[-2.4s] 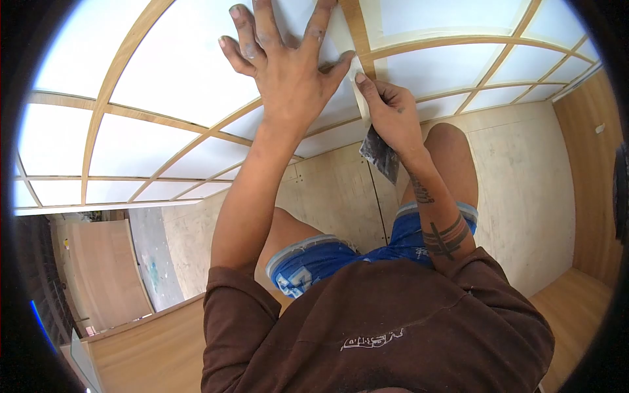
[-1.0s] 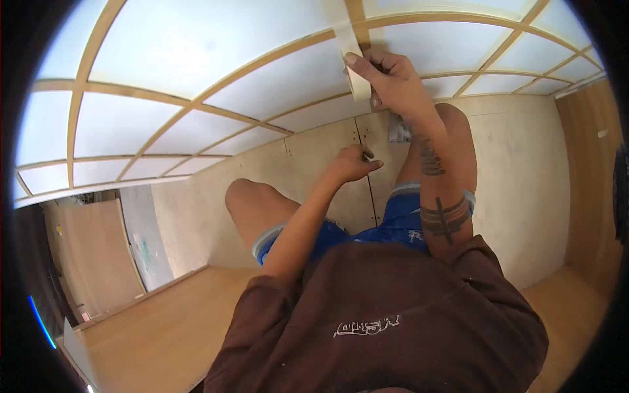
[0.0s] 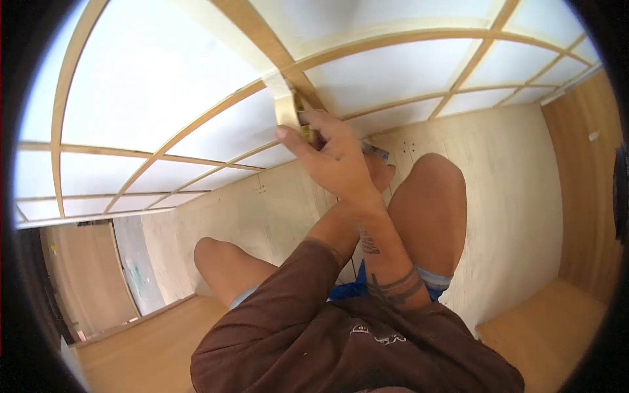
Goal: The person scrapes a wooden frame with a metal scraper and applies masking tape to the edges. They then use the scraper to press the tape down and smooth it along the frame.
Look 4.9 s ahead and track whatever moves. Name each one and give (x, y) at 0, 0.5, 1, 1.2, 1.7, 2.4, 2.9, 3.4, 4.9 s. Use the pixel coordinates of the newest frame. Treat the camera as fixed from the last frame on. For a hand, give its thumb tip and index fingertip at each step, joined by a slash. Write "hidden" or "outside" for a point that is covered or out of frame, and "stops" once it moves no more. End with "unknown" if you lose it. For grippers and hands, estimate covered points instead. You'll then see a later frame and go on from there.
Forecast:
paint-stained metal scraper: (374, 152) (327, 171) (225, 214) (170, 194) (206, 87) (218, 82) (219, 83) (216, 91) (223, 96)
roll of cream masking tape: (293, 118) (293, 117) (294, 120) (292, 119) (290, 121) (279, 126) (274, 121) (279, 115) (275, 115)
left hand: (389, 166)/(360, 152) (384, 162)/(364, 144) (219, 210)/(235, 195) (196, 195)/(184, 177) (209, 92)/(203, 80) (213, 84)/(212, 70) (211, 88)/(218, 72) (204, 104)/(214, 81) (215, 104)/(228, 84)
right hand: (275, 133)/(285, 122) (282, 129)/(289, 120) (285, 129)/(289, 120) (284, 124)/(289, 119) (282, 121)/(285, 120) (266, 134)/(272, 130) (265, 134)/(271, 128) (266, 132)/(277, 126) (264, 126)/(280, 131)

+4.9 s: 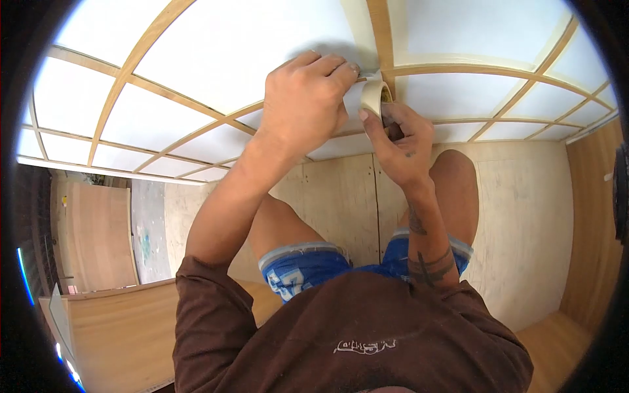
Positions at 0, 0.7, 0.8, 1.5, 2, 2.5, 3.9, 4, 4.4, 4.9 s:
paint-stained metal scraper: (360, 76) (358, 76) (359, 74) (285, 127) (297, 146) (240, 194) (276, 179) (275, 171) (263, 142) (256, 150)
roll of cream masking tape: (376, 105) (377, 105) (380, 103) (354, 138) (352, 140) (228, 141) (276, 139) (285, 131) (329, 125) (354, 86)
left hand: (330, 81)/(349, 68) (330, 85)/(348, 70) (330, 83)/(348, 67) (279, 127)/(263, 114) (289, 127)/(299, 118) (221, 137)/(253, 150) (240, 129)/(243, 132) (237, 127)/(241, 130) (220, 117)/(225, 119) (219, 115)/(219, 116)
right hand: (366, 112)/(377, 120) (368, 113)/(377, 117) (367, 112)/(377, 115) (363, 153)/(364, 145) (363, 162)/(362, 153) (235, 168)/(236, 139) (273, 153)/(282, 140) (281, 143)/(300, 134) (315, 134)/(327, 119) (329, 93)/(357, 86)

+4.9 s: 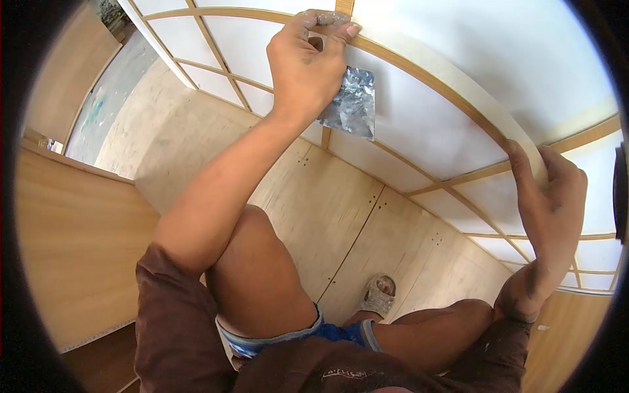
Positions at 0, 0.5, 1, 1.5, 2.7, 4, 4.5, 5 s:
roll of cream masking tape: (536, 167) (520, 154) (515, 144) (514, 142) (513, 140) (510, 147) (501, 161) (492, 168)
left hand: (358, 23)/(346, 25) (364, 30)/(346, 30) (364, 27)/(347, 25) (362, 30)/(345, 30) (365, 28)/(345, 29) (360, 33)/(339, 32) (360, 34)/(340, 39) (358, 31)/(337, 30)
right hand: (512, 146)/(531, 165) (507, 127)/(529, 169) (504, 124)/(527, 155) (504, 123)/(526, 154) (504, 123)/(522, 152) (499, 129)/(520, 160) (490, 143)/(511, 175) (478, 154)/(502, 186)

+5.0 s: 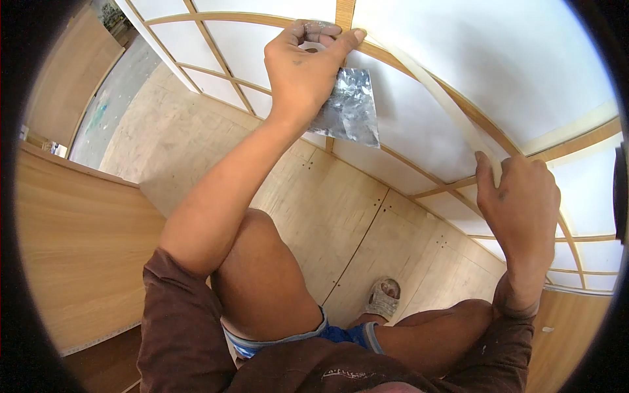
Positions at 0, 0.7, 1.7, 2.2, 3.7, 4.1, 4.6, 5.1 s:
paint-stained metal scraper: (349, 108) (341, 114) (342, 97) (339, 93) (344, 100) (340, 100) (328, 133) (338, 110)
roll of cream masking tape: (496, 173) (509, 157) (515, 160) (509, 163) (514, 164) (517, 161) (530, 162) (522, 153)
left hand: (359, 35)/(338, 35) (347, 45)/(331, 36) (362, 35)/(368, 14) (360, 32)/(370, 20) (352, 30)/(362, 19) (365, 26)/(355, 13) (366, 39)/(357, 38) (370, 36)/(345, 29)
right hand: (482, 159)/(505, 192) (499, 143)/(521, 170) (506, 142)/(527, 172) (500, 148)/(519, 176) (506, 149)/(523, 178) (510, 145)/(528, 175) (517, 148)/(537, 177) (513, 138)/(532, 163)

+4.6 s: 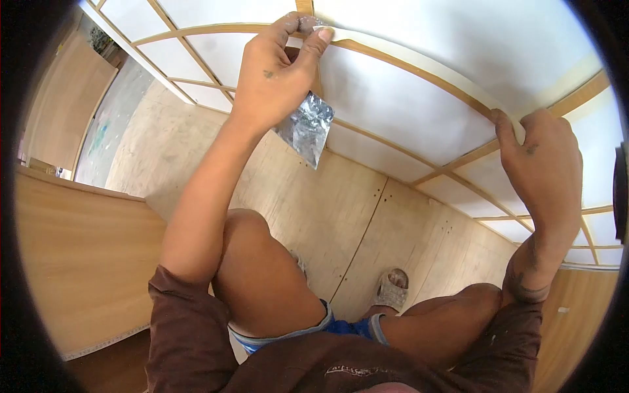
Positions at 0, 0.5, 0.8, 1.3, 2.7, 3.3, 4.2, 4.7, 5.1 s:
paint-stained metal scraper: (306, 128) (314, 104) (316, 104) (316, 103) (316, 97) (312, 109) (320, 106) stops
roll of cream masking tape: (519, 133) (509, 124) (505, 123) (507, 120) (505, 110) (504, 111) (499, 101) stops
left hand: (329, 32)/(323, 32) (333, 29)/(311, 26) (334, 28)/(311, 28) (335, 27)/(313, 26) (322, 22)/(302, 23) (334, 28)/(313, 24) (340, 27)/(317, 30) (342, 38)/(333, 33) (342, 30)/(320, 32)
right hand: (502, 119)/(529, 147) (496, 109)/(521, 134) (493, 108)/(519, 134) (494, 106)/(520, 133) (496, 96)/(519, 117) (497, 98)/(517, 115) (489, 91)/(509, 104) (488, 98)/(510, 118) (489, 97)/(511, 114)

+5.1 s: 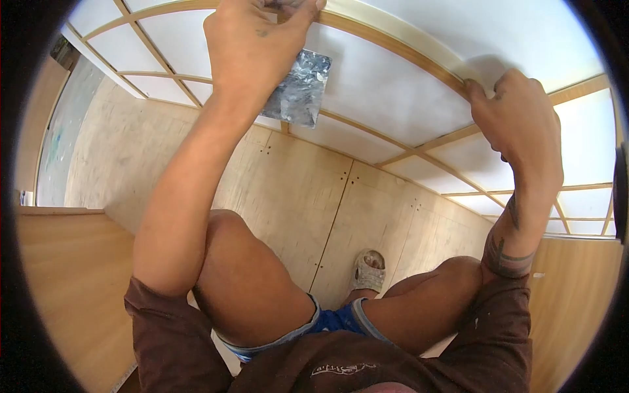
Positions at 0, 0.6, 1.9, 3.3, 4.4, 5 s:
paint-stained metal scraper: (301, 89) (327, 108) (352, 112) (349, 101) (353, 110) (370, 114)
roll of cream masking tape: (489, 91) (491, 88) (491, 83) (518, 139) (510, 130) (511, 128)
left hand: (328, 4)/(299, 5) (366, 21)/(339, 16) (392, 32)/(384, 27) (396, 30)/(370, 21) (399, 33)/(384, 21) (424, 47)/(408, 23)
right hand: (480, 84)/(498, 101) (482, 83)/(498, 95) (481, 77)/(502, 82) (504, 120)/(518, 161) (504, 115)/(515, 142) (505, 116)/(514, 141)

